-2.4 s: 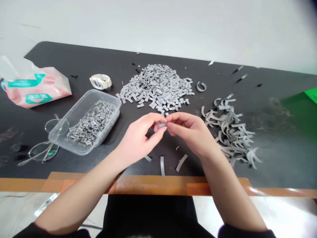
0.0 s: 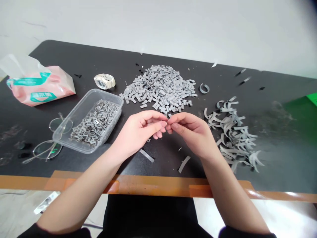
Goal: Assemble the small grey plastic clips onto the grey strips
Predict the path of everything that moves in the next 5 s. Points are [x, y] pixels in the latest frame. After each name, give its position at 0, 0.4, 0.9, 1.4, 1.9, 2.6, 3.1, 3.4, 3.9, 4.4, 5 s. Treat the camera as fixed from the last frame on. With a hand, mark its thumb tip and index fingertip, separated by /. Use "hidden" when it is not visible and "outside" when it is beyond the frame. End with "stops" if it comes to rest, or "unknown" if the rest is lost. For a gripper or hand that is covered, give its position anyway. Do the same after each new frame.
grey strip: [167, 122] [169, 123] [171, 124] [173, 126] [172, 122] [169, 124] [173, 126] [173, 129] [166, 126] [169, 126] [167, 129]
small grey plastic clip: hidden [165, 122] [167, 122] [169, 123] [168, 121] [167, 123] [171, 126] [172, 129] [170, 125] [171, 125] [172, 131]
left hand: [166, 123]/[167, 121] [164, 121]/[166, 120] [161, 115]/[164, 112] [170, 123]/[170, 120] [170, 123]/[170, 117] [169, 122]/[167, 119] [170, 127]/[170, 126] [170, 130]/[172, 131] [168, 128]/[171, 126] [175, 129]/[172, 125] [170, 133]/[173, 133]
right hand: [170, 124]/[168, 123] [170, 123]/[173, 122] [180, 115]/[181, 114] [172, 126]/[172, 123] [173, 122]/[172, 122] [169, 124]/[170, 123] [171, 126]/[173, 124] [170, 131]/[174, 126] [172, 124]/[172, 121] [178, 128]/[177, 128] [171, 138]/[176, 130]

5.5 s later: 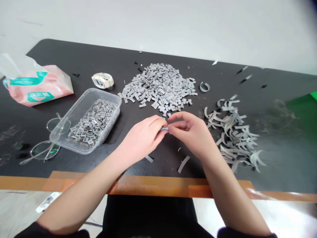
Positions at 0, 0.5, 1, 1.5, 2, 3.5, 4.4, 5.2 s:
grey strip: [165, 128] [165, 125] [167, 119] [170, 122] [169, 124] [168, 131] [170, 124] [166, 128]
small grey plastic clip: [170, 127] [169, 123] [168, 120] [170, 122] [169, 123] [168, 131] [169, 124] [166, 128]
left hand: [165, 130]/[166, 129] [169, 126]/[169, 123] [167, 123]/[167, 121] [168, 126]/[171, 123] [162, 119]/[165, 117] [164, 130]/[162, 135] [165, 125]/[166, 129] [164, 126]/[158, 134]
right hand: [167, 129]/[167, 122] [163, 129]/[162, 124] [172, 126]/[172, 125] [167, 128]/[168, 122] [167, 128]/[171, 127] [164, 135]/[166, 134] [169, 128]/[165, 123] [165, 130]/[161, 129]

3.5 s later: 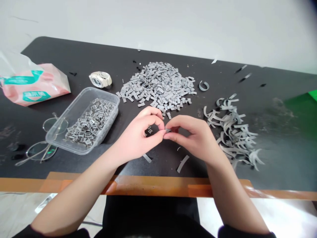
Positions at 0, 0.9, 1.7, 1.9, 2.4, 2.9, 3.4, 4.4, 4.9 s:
grey strip: [167, 131] [169, 124] [164, 127] [165, 127] [165, 115] hidden hidden hidden hidden
grey strip: [147, 158] [147, 158] [147, 158] [147, 158] [147, 158] [143, 155] [155, 134] [170, 123] [169, 122]
small grey plastic clip: [166, 131] [168, 124] [164, 127] [165, 127] [165, 115] hidden hidden hidden hidden
small grey plastic clip: hidden hidden hidden hidden hidden hidden [155, 121] [165, 122] [164, 119]
left hand: [162, 130]/[160, 135] [163, 125]/[164, 129] [163, 126]/[156, 134] [162, 126]/[156, 133] [151, 114]/[154, 117] [148, 124]/[150, 126] [154, 122]/[157, 120] [167, 120]/[164, 120] [166, 121]/[164, 117]
right hand: [163, 135]/[164, 134] [167, 127]/[163, 123] [163, 130]/[160, 129] [164, 129]/[161, 129] [168, 119]/[165, 111] [143, 158]/[142, 151] [158, 134]/[156, 140] [169, 124]/[169, 120] [169, 121]/[172, 119]

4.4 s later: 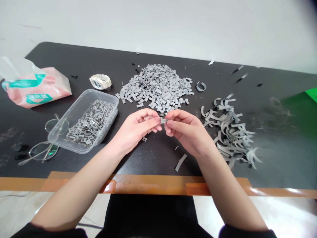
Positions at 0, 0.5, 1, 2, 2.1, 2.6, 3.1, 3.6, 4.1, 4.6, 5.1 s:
grey strip: [164, 121] [164, 120] [165, 121] [163, 122] [164, 121] [162, 121] [162, 118] [159, 123] [159, 125] [160, 126] [158, 123]
left hand: [164, 120]/[160, 120] [163, 120]/[161, 117] [166, 123]/[160, 122] [162, 125]/[165, 122] [161, 125]/[165, 122] [161, 123]/[162, 120] [163, 121]/[161, 115] [168, 128]/[167, 124] [160, 127]/[164, 127] [158, 126]/[163, 124] [159, 123]/[162, 121]
right hand: [165, 123]/[165, 120] [166, 120]/[168, 118] [165, 121]/[167, 118] [164, 121]/[167, 119] [164, 121]/[167, 119] [165, 119]/[165, 117] [169, 120]/[167, 117] [164, 130]/[168, 125] [161, 127]/[163, 121] [162, 126]/[162, 125] [164, 120]/[165, 124]

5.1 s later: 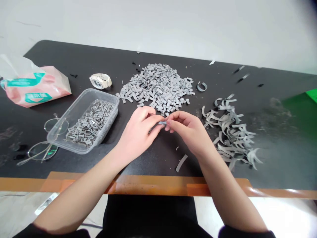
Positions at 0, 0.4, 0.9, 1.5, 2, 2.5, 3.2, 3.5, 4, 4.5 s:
grey strip: [160, 124] [162, 119] [163, 121] [165, 120] [164, 123] [166, 123] [159, 126] [163, 123] stops

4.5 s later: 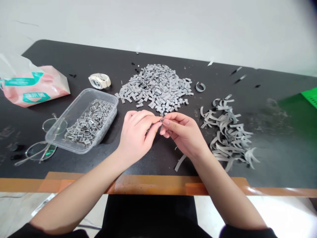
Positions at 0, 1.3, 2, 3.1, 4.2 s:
grey strip: [161, 122] [156, 126] [156, 128] [165, 125] [162, 124]
small grey plastic clip: [162, 120] [157, 126] hidden [166, 124] [165, 123]
left hand: [158, 121]/[162, 122] [163, 128]/[161, 134] [162, 128]/[163, 133] [165, 128]/[163, 130] [162, 126]/[163, 124]
right hand: [162, 120]/[164, 121] [172, 114]/[173, 123] [164, 129]/[165, 127] [166, 125]/[167, 120] [166, 121]/[165, 119]

